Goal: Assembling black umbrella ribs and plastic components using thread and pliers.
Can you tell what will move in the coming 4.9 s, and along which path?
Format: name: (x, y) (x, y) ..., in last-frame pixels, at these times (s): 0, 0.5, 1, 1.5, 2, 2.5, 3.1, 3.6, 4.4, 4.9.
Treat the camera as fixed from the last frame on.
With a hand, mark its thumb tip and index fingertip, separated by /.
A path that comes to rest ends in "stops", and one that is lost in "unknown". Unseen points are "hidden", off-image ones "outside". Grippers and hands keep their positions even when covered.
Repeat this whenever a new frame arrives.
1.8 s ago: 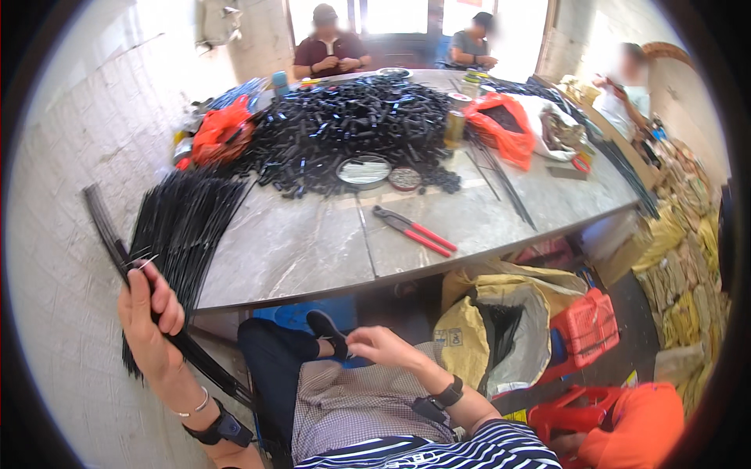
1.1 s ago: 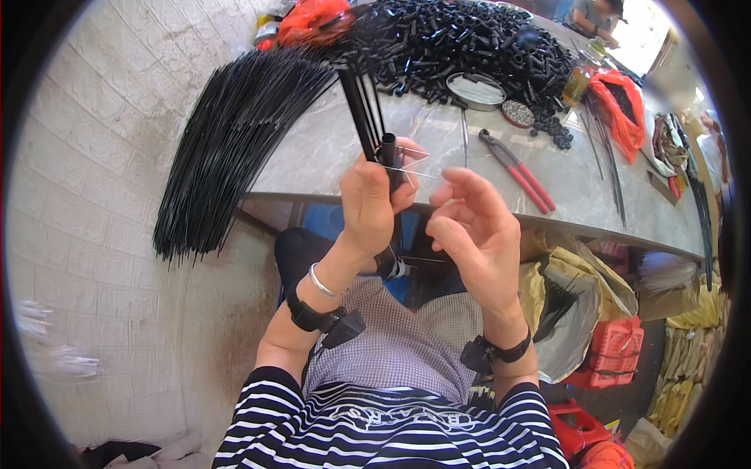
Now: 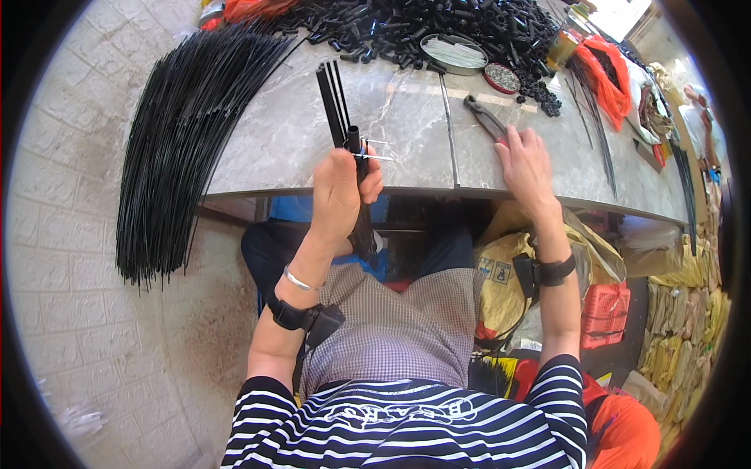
bundle of black umbrella ribs: (354, 170) (354, 174) (351, 192) (357, 194) (373, 197) (375, 197) (372, 203) stops
red-handled pliers: (500, 134) (433, 242) (433, 255) (433, 250) (442, 251) (445, 246) (444, 260) (439, 260) (440, 269) (433, 272)
left hand: (332, 154)/(375, 163) (327, 160)/(385, 167) (320, 191)/(387, 181) (333, 194)/(390, 184) (357, 189)/(404, 189) (358, 193)/(402, 189) (351, 205)/(398, 196) (361, 210)/(394, 208) (352, 205)/(404, 208) (372, 211)/(398, 207)
right hand: (501, 146)/(516, 128) (460, 276)/(435, 246) (468, 281)/(434, 271) (450, 277)/(444, 259) (449, 281)/(444, 248) (457, 265)/(463, 240) (459, 289)/(465, 267) (447, 286)/(441, 246) (463, 294)/(444, 289) (443, 297)/(444, 294)

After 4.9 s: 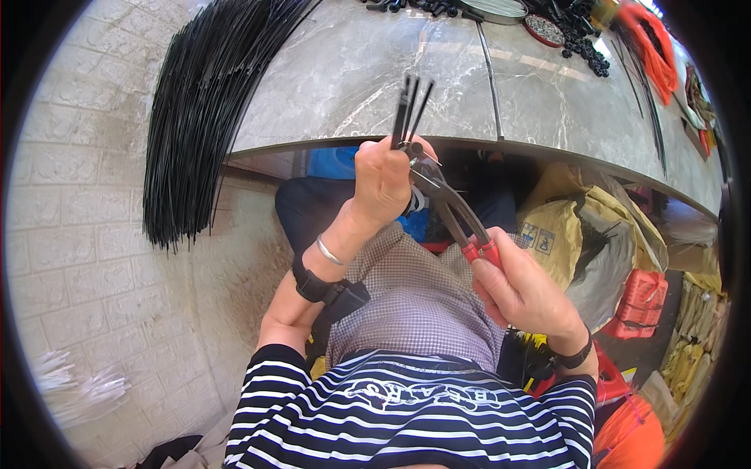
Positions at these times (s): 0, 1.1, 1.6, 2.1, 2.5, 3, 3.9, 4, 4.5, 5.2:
bundle of black umbrella ribs: (405, 155) (462, 152) (461, 139) (461, 142) (417, 132) (407, 132) (430, 156) (437, 154) (426, 152) (435, 156)
red-handled pliers: (469, 234) (552, 123) stops
black plastic umbrella runner: hidden hidden hidden hidden hidden hidden (532, 53) (536, 67) (436, 91) (451, 119)
left hand: (396, 159)/(432, 159) (478, 162)/(491, 76) (463, 137)/(455, 108) (462, 158)/(454, 135) (419, 146)/(403, 129) (409, 147)/(393, 135) (435, 168)/(420, 151) (443, 171)/(427, 150) (441, 157)/(419, 106) (445, 160)/(437, 115)
right hand: (478, 263)/(480, 260) (439, 228)/(436, 234) (516, 143)/(500, 90) (480, 125)/(440, 101) (431, 3)/outside outside (548, 71)/(532, 17) (553, 92)/(546, 37) (476, 77)/(465, 68) (479, 91)/(459, 92)

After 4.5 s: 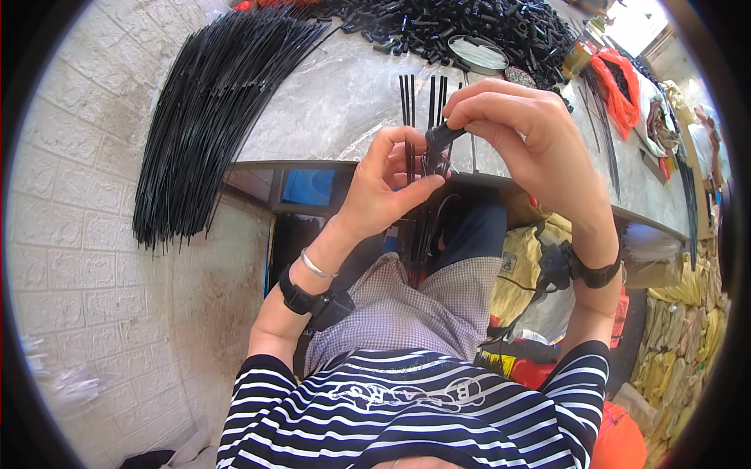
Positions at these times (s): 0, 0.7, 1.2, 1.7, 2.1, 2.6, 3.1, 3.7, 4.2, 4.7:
bundle of black umbrella ribs: (422, 178) (429, 182) (433, 182) (440, 185) (444, 187) (443, 182) (444, 185) (448, 180) (451, 181) (455, 183)
black plastic umbrella runner: (446, 132) (453, 153) (451, 146) (455, 131) (457, 137) (454, 140) (446, 141) (440, 139) (441, 136) (445, 133)
left hand: (433, 183)/(421, 141) (436, 185)/(434, 150) (437, 180)/(435, 150) (436, 169)/(440, 130) (434, 173)/(448, 127) (439, 183)/(445, 137) (433, 174)/(442, 139) (434, 166)/(446, 144) (437, 162)/(447, 143) (441, 162)/(452, 141)
right hand: (474, 126)/(468, 119) (475, 135)/(461, 135) (464, 126)/(445, 112) (448, 183)/(448, 138) (450, 184)/(449, 148) (449, 186)/(451, 161) (440, 192)/(462, 182) (449, 186)/(457, 177) stops

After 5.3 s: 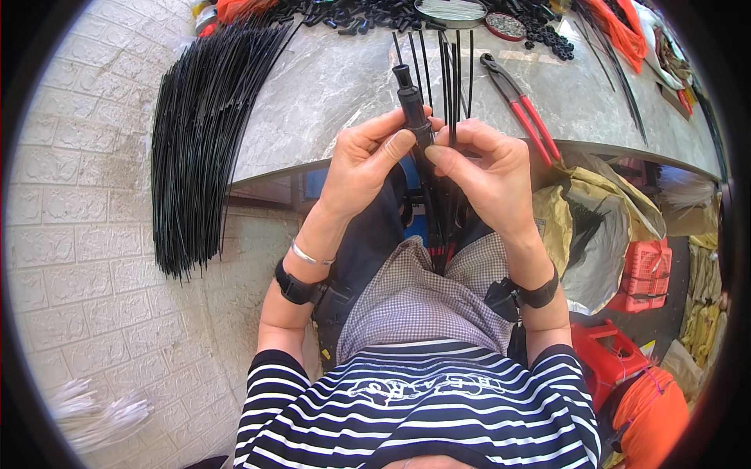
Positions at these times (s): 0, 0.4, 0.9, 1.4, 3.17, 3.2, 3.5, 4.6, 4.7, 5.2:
bundle of black umbrella ribs: (439, 158) (437, 160) (432, 160) (428, 161) (423, 169) (423, 169) (425, 169) (429, 174) (430, 175) (444, 177)
black plastic umbrella runner: (412, 104) (407, 106) (401, 107) (395, 100) (389, 105) (389, 105) (391, 108) (387, 134) (395, 140) (412, 133)
left hand: (412, 135)/(423, 109) (412, 137)/(421, 104) (406, 140)/(411, 108) (403, 135)/(408, 108) (399, 142)/(394, 114) (399, 142)/(393, 113) (401, 145)/(396, 115) (389, 176)/(399, 140) (396, 185)/(406, 145) (410, 175)/(418, 133)
right hand: (435, 153)/(438, 147) (434, 153)/(433, 140) (428, 155)/(427, 141) (418, 150)/(418, 134) (417, 156)/(420, 146) (417, 156)/(420, 146) (408, 155)/(424, 148) (416, 177)/(426, 113) (420, 193)/(406, 140) (425, 195)/(423, 170)

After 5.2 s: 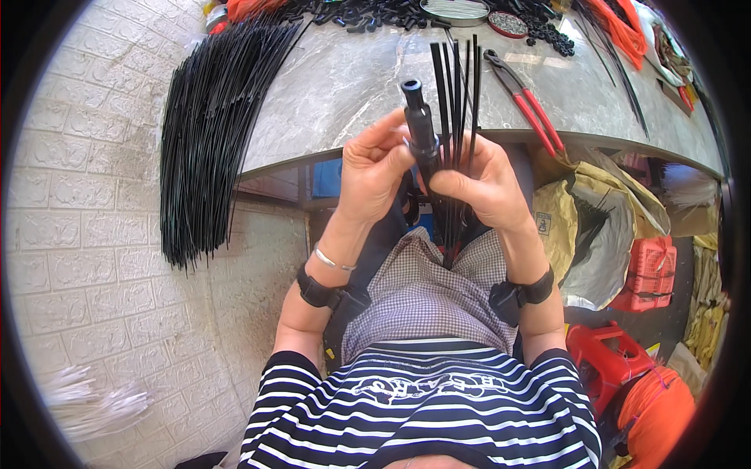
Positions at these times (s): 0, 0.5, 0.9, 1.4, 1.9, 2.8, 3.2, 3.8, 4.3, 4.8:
bundle of black umbrella ribs: (451, 162) (453, 161) (399, 184) (399, 179) (396, 180) (397, 183) (391, 183) (386, 185) (344, 143) (234, 217)
black plastic umbrella runner: (420, 120) (414, 103) (400, 106) (394, 109) (385, 110) (398, 113) (391, 117) (384, 122) (286, 59) (129, 177)
left hand: (418, 158)/(425, 119) (422, 142)/(415, 103) (402, 146)/(416, 118) (327, 132)/(412, 110) (387, 132)/(414, 115) (388, 139)/(428, 123) (369, 134)/(421, 118) (312, 156)/(425, 116) (280, 83)/(350, 66) (111, 226)/(175, 99)
right hand: (433, 178)/(430, 156) (426, 163)/(449, 161) (411, 216)/(421, 183) (413, 154)/(436, 147) (412, 163)/(423, 158) (424, 154)/(421, 154) (413, 163)/(411, 157) (413, 155)/(417, 145) (489, 160)/(473, 120) (463, 156)/(446, 145)

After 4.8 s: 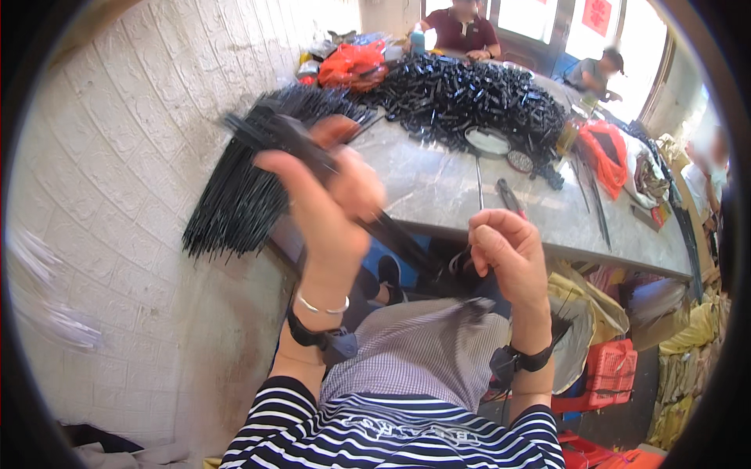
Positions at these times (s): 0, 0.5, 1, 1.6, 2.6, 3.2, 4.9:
bundle of black umbrella ribs: (358, 209) (381, 203) (382, 213) (412, 223) (402, 221) (407, 224) (420, 229)
red-handled pliers: (514, 205) (514, 205) (514, 205) (514, 205) (514, 205) (463, 258) (475, 266)
black plastic umbrella runner: (299, 141) (342, 150) (360, 165) (420, 206) (398, 193) (412, 201) (429, 211)
left hand: (262, 157)/(354, 123) (320, 157)/(381, 152) (343, 160)/(389, 164) (418, 211)/(435, 200) (394, 198)/(425, 208) (405, 202)/(429, 216) (420, 209)/(443, 224)
right hand: (482, 228)/(472, 222) (467, 228)/(458, 223) (482, 223)/(474, 219) (434, 231)/(431, 227) (476, 219)/(493, 190) (483, 281)/(469, 276) (488, 289)/(488, 265)

